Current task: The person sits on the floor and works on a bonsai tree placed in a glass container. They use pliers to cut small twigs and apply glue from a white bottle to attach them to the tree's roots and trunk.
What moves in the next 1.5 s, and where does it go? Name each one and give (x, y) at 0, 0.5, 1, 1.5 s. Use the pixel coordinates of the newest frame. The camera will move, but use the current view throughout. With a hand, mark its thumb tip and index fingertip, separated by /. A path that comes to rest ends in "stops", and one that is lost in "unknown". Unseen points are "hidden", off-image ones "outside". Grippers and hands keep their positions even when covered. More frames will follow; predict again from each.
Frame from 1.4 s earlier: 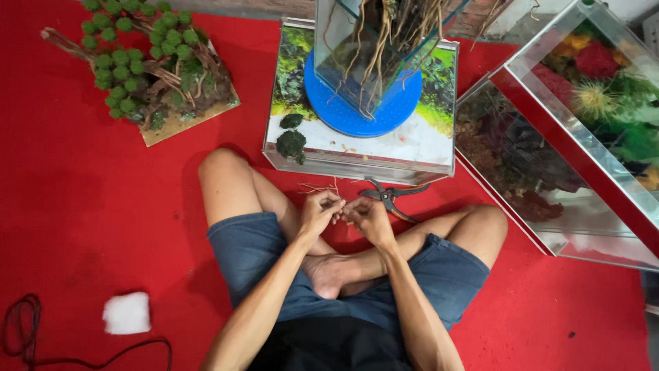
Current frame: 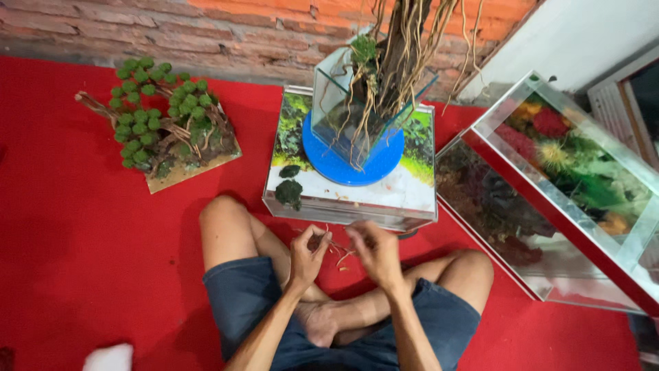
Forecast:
small thin twig: (327, 230) (327, 231) (345, 188) (365, 184)
left hand: (329, 233)/(328, 240) (329, 234)/(328, 240) (351, 192)/(352, 199) (366, 189)/(364, 195)
right hand: (349, 233)/(346, 229) (373, 141)/(448, 74) (370, 139)/(444, 70) (366, 137)/(446, 70)

